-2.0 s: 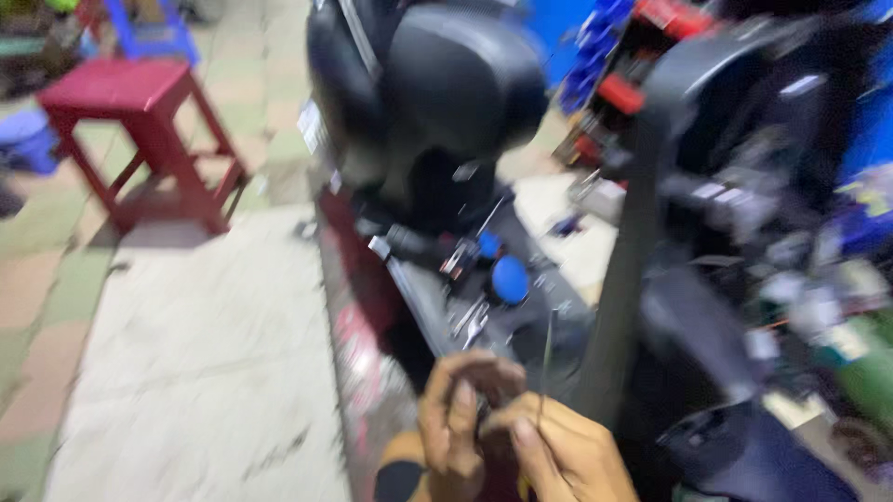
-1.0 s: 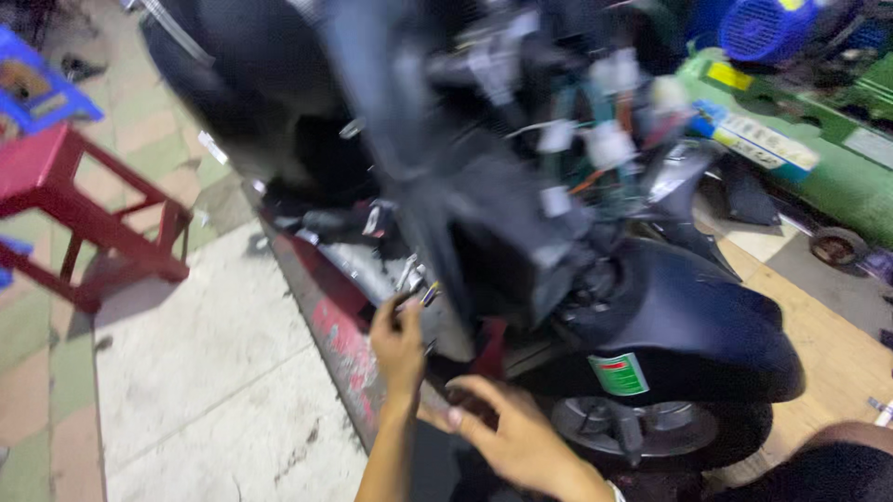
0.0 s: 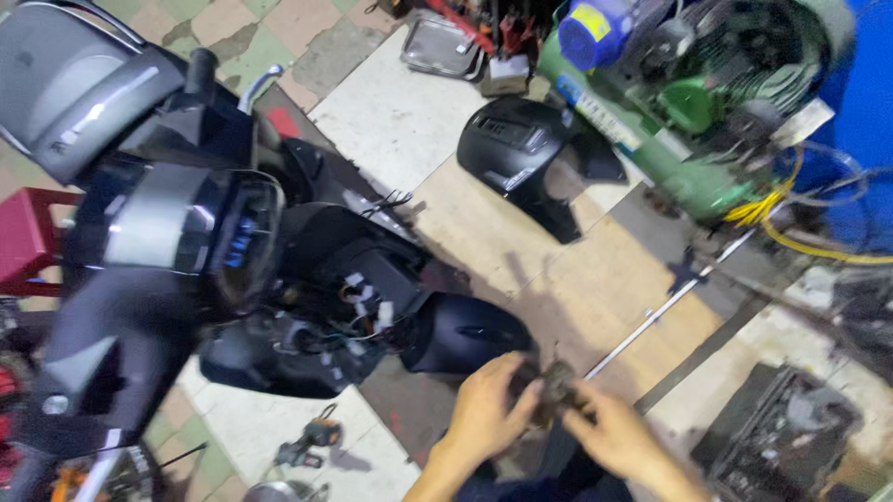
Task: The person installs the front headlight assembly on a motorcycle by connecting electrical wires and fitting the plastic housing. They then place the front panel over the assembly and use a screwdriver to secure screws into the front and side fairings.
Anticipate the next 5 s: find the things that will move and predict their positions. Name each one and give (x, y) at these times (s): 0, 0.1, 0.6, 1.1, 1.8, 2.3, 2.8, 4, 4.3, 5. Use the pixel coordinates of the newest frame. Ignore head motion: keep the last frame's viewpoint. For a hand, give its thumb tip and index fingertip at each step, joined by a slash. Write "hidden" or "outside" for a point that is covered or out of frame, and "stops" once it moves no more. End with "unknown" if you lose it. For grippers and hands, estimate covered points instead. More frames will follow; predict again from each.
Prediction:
black scooter front panel: (519, 151) (519, 151) (519, 151) (512, 142) (553, 177) (573, 389) (474, 418) (406, 402) stops
left hand: (535, 380)/(528, 360) (537, 368)/(531, 351) (533, 245)/(526, 244) (530, 266)/(518, 268) (401, 239)/(433, 231) (377, 497)/outside (389, 497)/outside (438, 388)/(442, 377) (434, 404)/(414, 366) (425, 359)/(435, 376)
right hand: (557, 408)/(561, 382) (566, 384)/(571, 361) (555, 144)/(546, 158) (524, 130)/(520, 143) (638, 227)/(613, 232) (622, 314)/(603, 318) (489, 297)/(484, 312) (444, 323)/(451, 304) (415, 272)/(425, 280) (420, 300)/(436, 319)

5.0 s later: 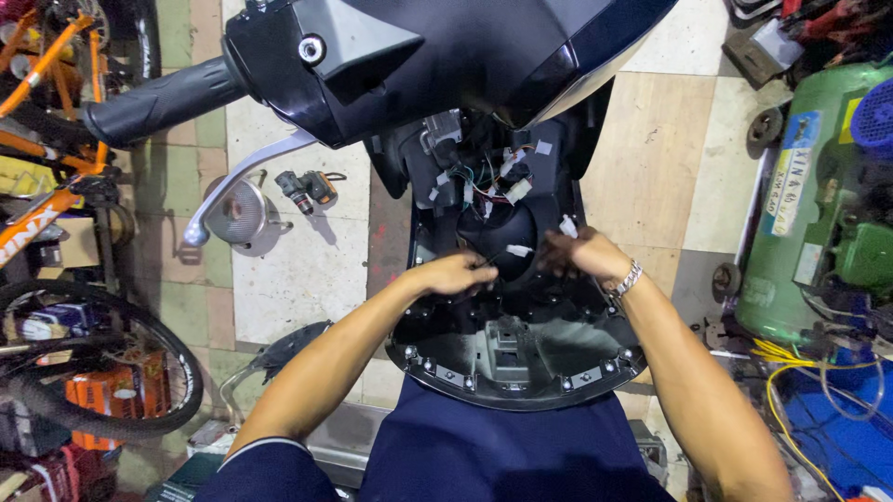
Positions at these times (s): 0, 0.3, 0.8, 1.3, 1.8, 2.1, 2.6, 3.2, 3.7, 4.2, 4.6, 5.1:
left hand: (501, 275)/(490, 289) (493, 264)/(483, 270) (502, 275)/(488, 272) (462, 215)/(460, 203) (448, 179)/(433, 170) (462, 162)/(457, 174) (470, 164)/(475, 169) (472, 169)/(476, 178) (454, 187)/(435, 177) (448, 183)/(439, 182) (449, 190)/(448, 186) (459, 187)/(460, 190)
right hand: (544, 230)/(539, 255) (513, 247)/(505, 253) (503, 246)/(502, 244) (497, 210)/(493, 218) (474, 221)/(471, 229) (463, 206)/(462, 219) (466, 190)/(466, 197) (462, 177)/(460, 191) (490, 221)/(487, 216) (475, 229)/(462, 213) (495, 209)/(499, 224) (485, 202)/(489, 218)

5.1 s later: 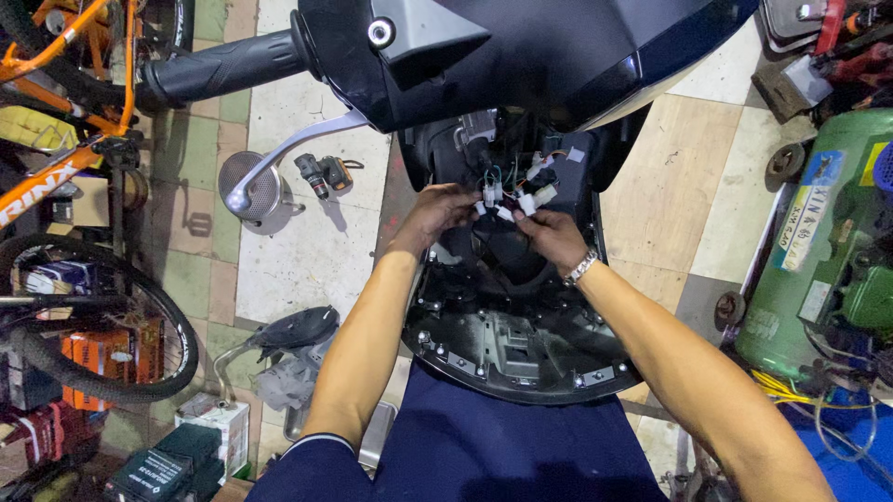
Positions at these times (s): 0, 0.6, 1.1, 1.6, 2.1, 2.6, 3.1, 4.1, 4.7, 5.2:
black scooter front panel: (513, 330) (513, 330) (513, 330) (513, 330) (513, 330) (513, 330) (513, 330) (513, 330) (517, 301) (513, 275)
left hand: (484, 190)/(484, 193) (499, 183)/(499, 182) (502, 186)/(503, 187) (508, 200)/(513, 194) (510, 159)/(497, 148) (572, 152)/(570, 144) (570, 149)/(562, 129) (543, 170)/(527, 152) (504, 195)/(503, 168) (527, 124)/(554, 94)
right hand: (508, 207)/(509, 224) (505, 202)/(503, 214) (504, 204)/(502, 213) (506, 195)/(502, 210) (593, 171)/(576, 194) (575, 160)/(561, 172) (563, 168)/(560, 168) (556, 157)/(544, 164) (607, 347)/(618, 307) (593, 264)/(613, 247)

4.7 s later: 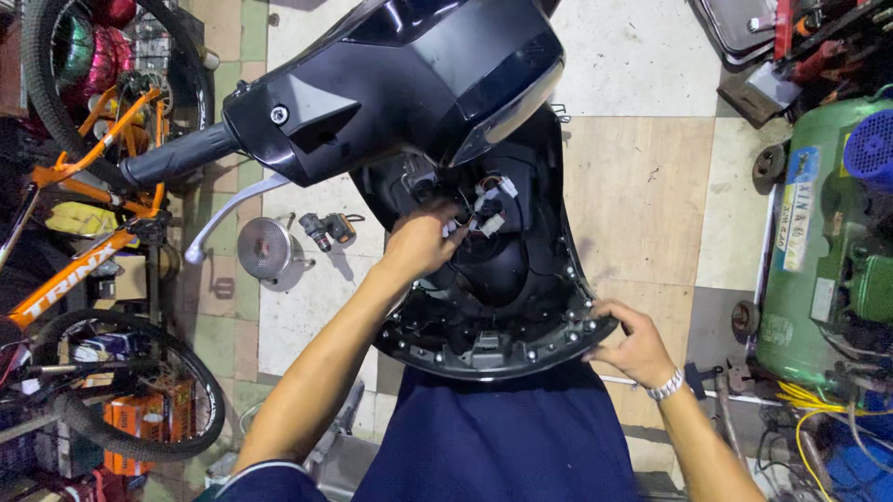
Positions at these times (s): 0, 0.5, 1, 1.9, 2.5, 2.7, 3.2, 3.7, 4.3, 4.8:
black scooter front panel: (491, 323) (474, 296) (477, 276) (468, 218) (464, 212) (464, 210) (457, 206) (452, 241) (444, 257) (444, 257)
left hand: (462, 225)/(459, 200) (477, 160)/(495, 131) (467, 189)/(461, 162) (351, 167)/(344, 152) (357, 138)/(351, 134) (358, 114)/(351, 105) (370, 118)/(381, 114) (456, 131)/(455, 137) (425, 113)/(430, 125) (523, 17)/outside
right hand: (583, 360)/(588, 319) (545, 277)/(563, 259) (553, 227)/(565, 217) (534, 123)/(560, 100) (536, 89)/(537, 86) (529, 88)/(536, 98) (571, 67)/(565, 67) (427, 260)/(472, 245) (392, 269)/(402, 263) (344, 153)/(355, 158)

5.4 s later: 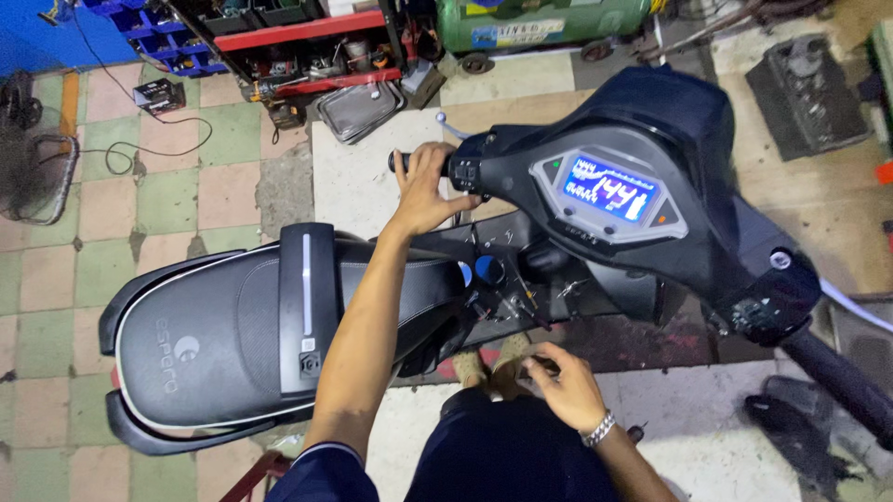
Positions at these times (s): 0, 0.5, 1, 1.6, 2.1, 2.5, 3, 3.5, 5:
left hand: (479, 206)/(455, 151) (478, 230)/(454, 187) (487, 257)/(474, 220) (731, 329)/(722, 309) (712, 326)/(695, 305) (487, 216)/(450, 214) (493, 243)/(456, 247) (643, 432)/(620, 417) (591, 384)/(579, 367)
right hand: (528, 363)/(528, 353) (468, 284)/(467, 271) (538, 349)/(539, 337) (730, 372)/(704, 363) (684, 385)/(651, 363) (605, 376)/(586, 373) (530, 376)/(522, 367) (616, 435)/(613, 417) (689, 346)/(808, 342)

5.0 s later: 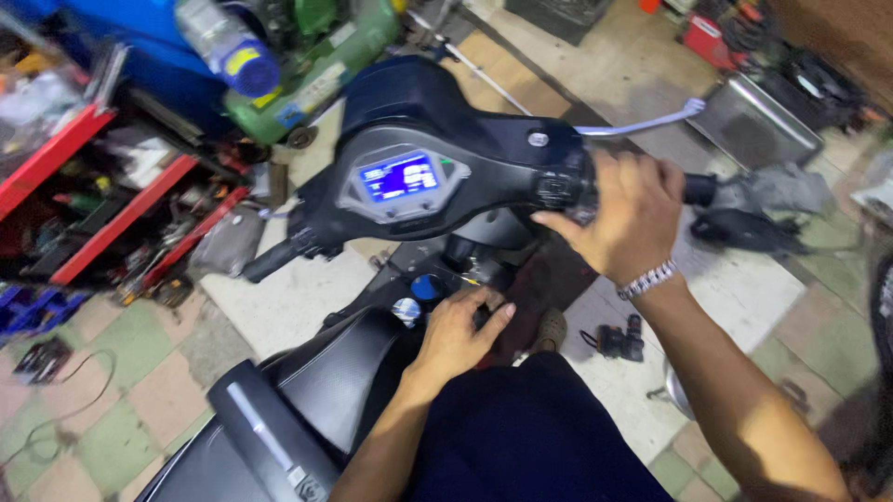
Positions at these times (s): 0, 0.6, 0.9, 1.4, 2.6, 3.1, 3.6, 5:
left hand: (504, 304)/(491, 299) (337, 249)/(301, 213) (340, 244)/(303, 216) (329, 233)/(309, 222) (328, 239)/(307, 233) (333, 240)/(306, 233) (527, 231)/(514, 238) (510, 220)/(475, 234)
right hand: (537, 220)/(600, 154) (427, 239)/(432, 169) (409, 249)/(412, 178) (414, 249)/(415, 181) (525, 201)/(568, 125) (553, 209)/(592, 130) (639, 193)/(593, 177) (592, 208)/(569, 232)

